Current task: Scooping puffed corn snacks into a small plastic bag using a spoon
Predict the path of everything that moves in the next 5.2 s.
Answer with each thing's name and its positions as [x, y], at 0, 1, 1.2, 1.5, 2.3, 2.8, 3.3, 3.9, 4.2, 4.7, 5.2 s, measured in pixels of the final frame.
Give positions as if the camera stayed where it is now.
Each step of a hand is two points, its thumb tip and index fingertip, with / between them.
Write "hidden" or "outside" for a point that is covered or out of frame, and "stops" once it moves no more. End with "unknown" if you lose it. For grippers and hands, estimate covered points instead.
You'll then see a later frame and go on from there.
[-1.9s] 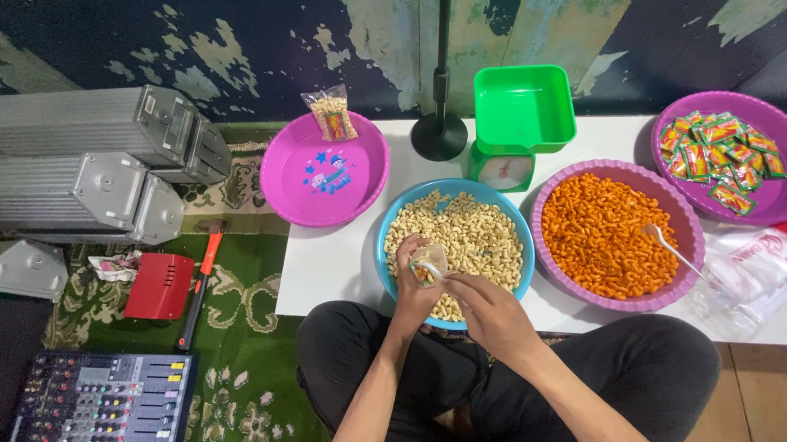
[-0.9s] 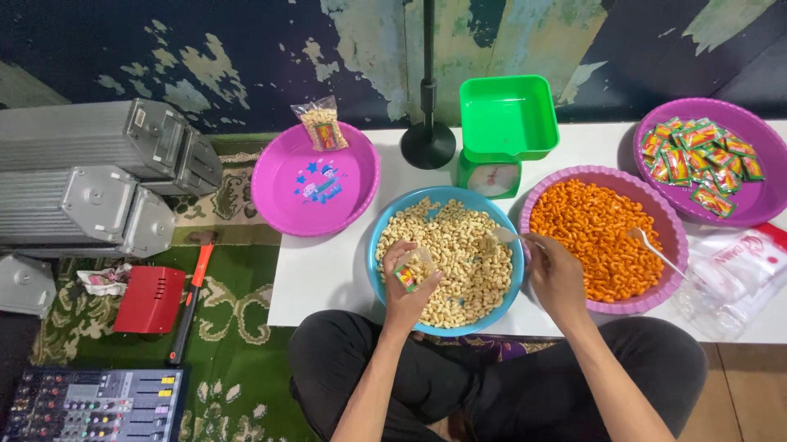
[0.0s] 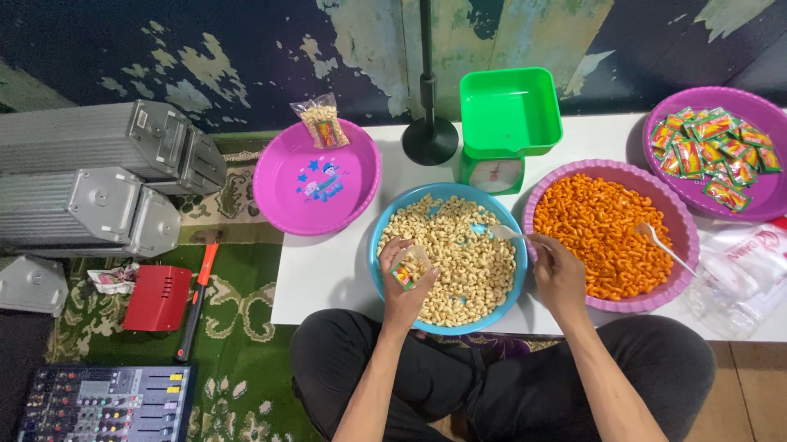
small clear plastic bag with colorful label: [409, 268] [401, 265] [399, 265] [400, 263] [406, 265] [402, 241] [399, 257] [404, 259] [406, 260] stops
white plastic spoon: [514, 236] [478, 260] [452, 268] [495, 249] [504, 209] [478, 215] [471, 265] [495, 249] [478, 264] [510, 250] [509, 252]
left hand: [440, 272]/[400, 240] [427, 265]/[388, 241] [424, 261]/[386, 239] [426, 262]/[387, 239] [433, 266]/[390, 238] [430, 240]/[386, 220] [423, 254]/[381, 233] [431, 263]/[387, 237] [432, 262]/[390, 236] stops
right hand: [539, 249]/[528, 236] [507, 270]/[495, 260] [477, 273]/[465, 266] [522, 252]/[510, 248] [530, 223]/[517, 209] [492, 215]/[482, 212] [502, 277]/[484, 264] [525, 249]/[513, 243] [511, 264]/[497, 258] [527, 252]/[515, 246] [535, 249]/[529, 246]

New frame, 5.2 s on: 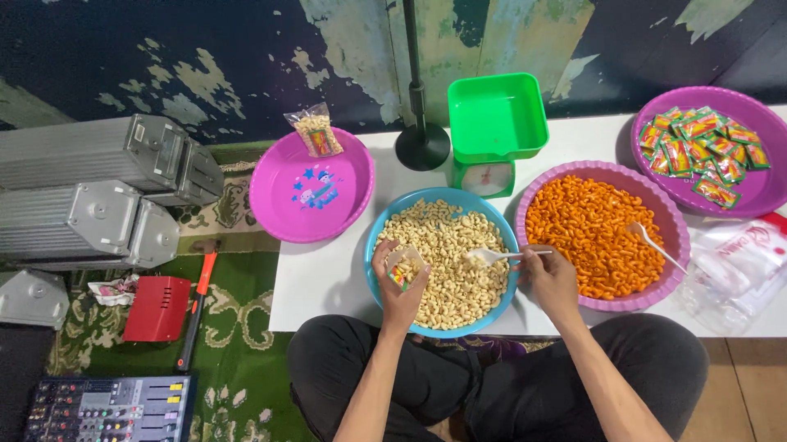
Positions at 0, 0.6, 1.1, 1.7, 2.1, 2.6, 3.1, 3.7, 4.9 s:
small clear plastic bag with colorful label: [403, 268] [406, 269] [407, 270] [406, 270] [410, 268] [409, 268] [410, 270] [410, 273] [420, 276]
white plastic spoon: [502, 255] [495, 260] [501, 258] [502, 260] [500, 258] [500, 259] [498, 256] [443, 256] [504, 251]
left hand: [429, 267]/[387, 241] [431, 271]/[387, 242] [432, 271]/[391, 241] [432, 271]/[392, 242] [432, 271]/[394, 239] [431, 269]/[393, 240] [432, 270]/[395, 240] [434, 271]/[400, 241] [447, 280]/[419, 247]
right hand: [528, 252]/[522, 249] [514, 255]/[506, 256] [535, 252]/[528, 254] [526, 252]/[519, 253] [533, 252]/[527, 254] [531, 253]/[525, 254] [531, 248]/[526, 249] [468, 262]/[456, 252] [530, 253]/[521, 244]

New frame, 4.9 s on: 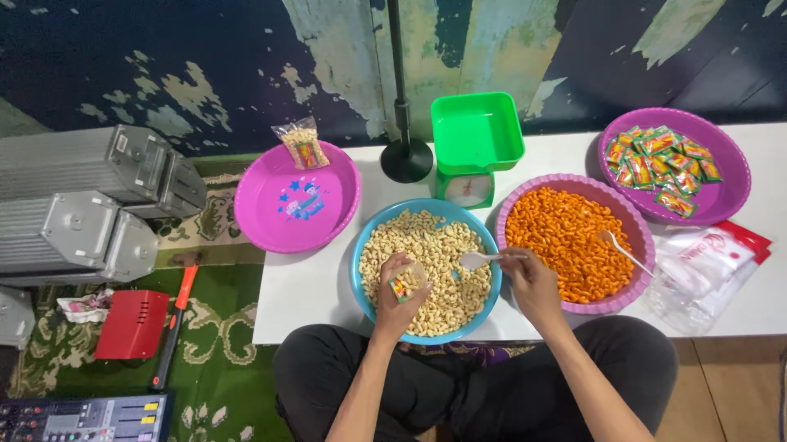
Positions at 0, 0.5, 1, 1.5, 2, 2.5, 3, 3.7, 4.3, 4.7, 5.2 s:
white plastic spoon: [487, 258] [474, 238] [446, 278] [464, 270] [493, 256] [483, 264] [484, 267] [484, 268] [447, 266] [415, 282] [412, 273]
left hand: [433, 286]/[405, 254] [425, 279]/[398, 256] [423, 277]/[393, 255] [421, 277]/[395, 259] [417, 278]/[388, 255] [426, 273]/[399, 257] [422, 277]/[384, 254] [426, 277]/[387, 253] [423, 281]/[389, 255] [429, 287]/[398, 258] [431, 286]/[399, 257]
right hand: [511, 259]/[502, 250] [493, 238]/[481, 234] [468, 285]/[452, 278] [484, 274]/[471, 270] [509, 264]/[500, 256] [509, 261]/[500, 258] [516, 262]/[509, 260] [515, 263]/[507, 261] [474, 272]/[465, 266] [443, 288]/[423, 289] [440, 286]/[417, 287]

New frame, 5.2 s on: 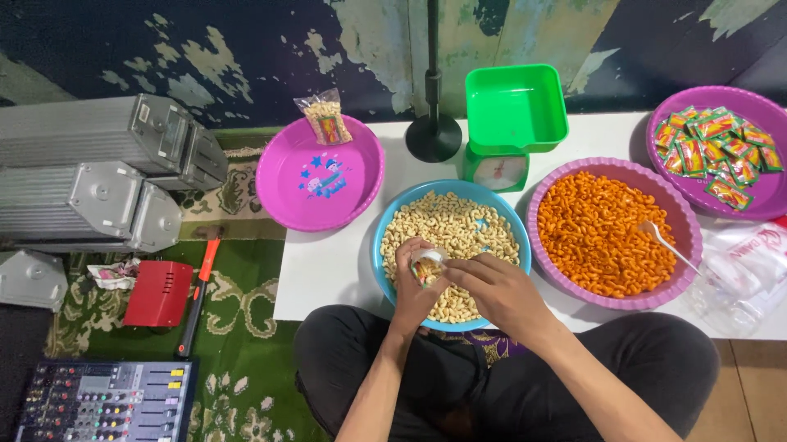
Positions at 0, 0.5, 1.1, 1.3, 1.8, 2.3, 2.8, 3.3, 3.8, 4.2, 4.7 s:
small clear plastic bag with colorful label: [427, 268] [425, 267] [426, 266] [426, 265] [422, 263] [417, 261] [404, 254] [407, 262] stops
white plastic spoon: [437, 259] [437, 257] [438, 261] [440, 263] [494, 229] [500, 217] [469, 253] [464, 251] [478, 258] [492, 291] [477, 229]
left hand: [454, 273]/[422, 241] [448, 274]/[418, 238] [447, 279]/[422, 241] [453, 277]/[421, 240] [449, 270]/[414, 235] [445, 268]/[410, 233] [430, 261]/[391, 232] [429, 261]/[396, 234] [431, 267]/[400, 241] [433, 263]/[410, 245] [431, 260]/[403, 239]
right hand: [466, 274]/[442, 274] [473, 271]/[441, 273] [472, 275]/[444, 278] [472, 278]/[446, 280] [531, 245]/[524, 234] [523, 229]/[510, 216] [495, 268]/[477, 261] [475, 266]/[467, 255] [493, 260]/[485, 253] [508, 290]/[501, 290] [495, 241]/[482, 233]

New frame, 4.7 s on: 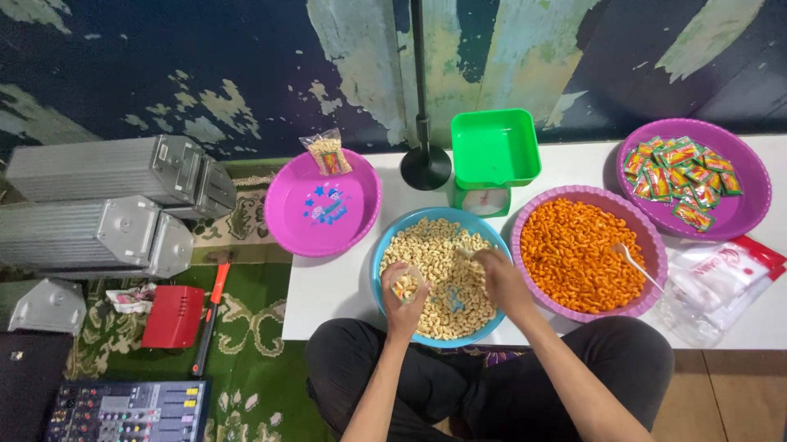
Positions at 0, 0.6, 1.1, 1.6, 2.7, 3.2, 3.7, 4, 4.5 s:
white plastic spoon: [466, 253] [487, 268] [463, 284] [448, 270] [483, 264] [490, 269] [482, 269] [489, 265] [489, 267]
right hand: [483, 263]/[471, 256] [502, 275]/[495, 269] [483, 291]/[472, 283] [466, 268]/[456, 266] [496, 269]/[489, 262] [510, 266]/[505, 264] [490, 267]/[487, 265] [507, 262]/[503, 260] [504, 264]/[504, 262]

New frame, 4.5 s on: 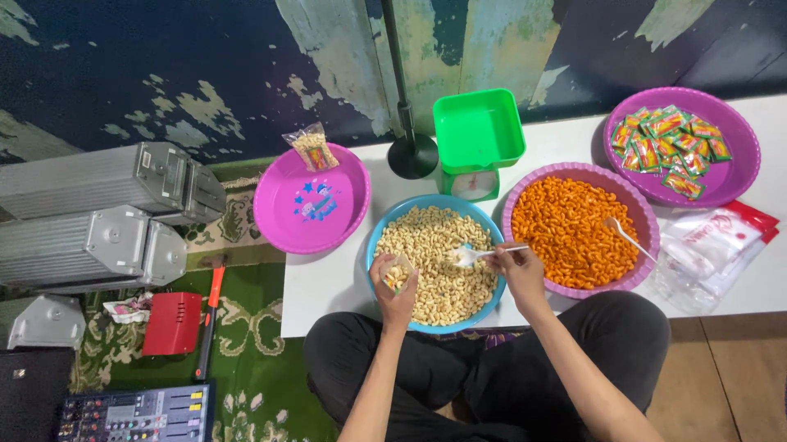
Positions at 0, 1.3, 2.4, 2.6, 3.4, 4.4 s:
small clear plastic bag with colorful label: [396, 274] [414, 275] [403, 278] [406, 286] [400, 281] [384, 261]
white plastic spoon: [482, 253] [427, 270] [466, 242] [487, 245] [453, 261] [465, 222]
left hand: [414, 270]/[384, 255] [441, 273]/[411, 250] [430, 278]/[400, 257] [434, 286]/[403, 266] [426, 283]/[395, 262] [406, 260]/[370, 244]
right hand: [497, 248]/[497, 247] [453, 274]/[435, 279] [489, 245]/[479, 240] [503, 252]/[496, 242] [472, 261]/[463, 258] [486, 227]/[478, 221]

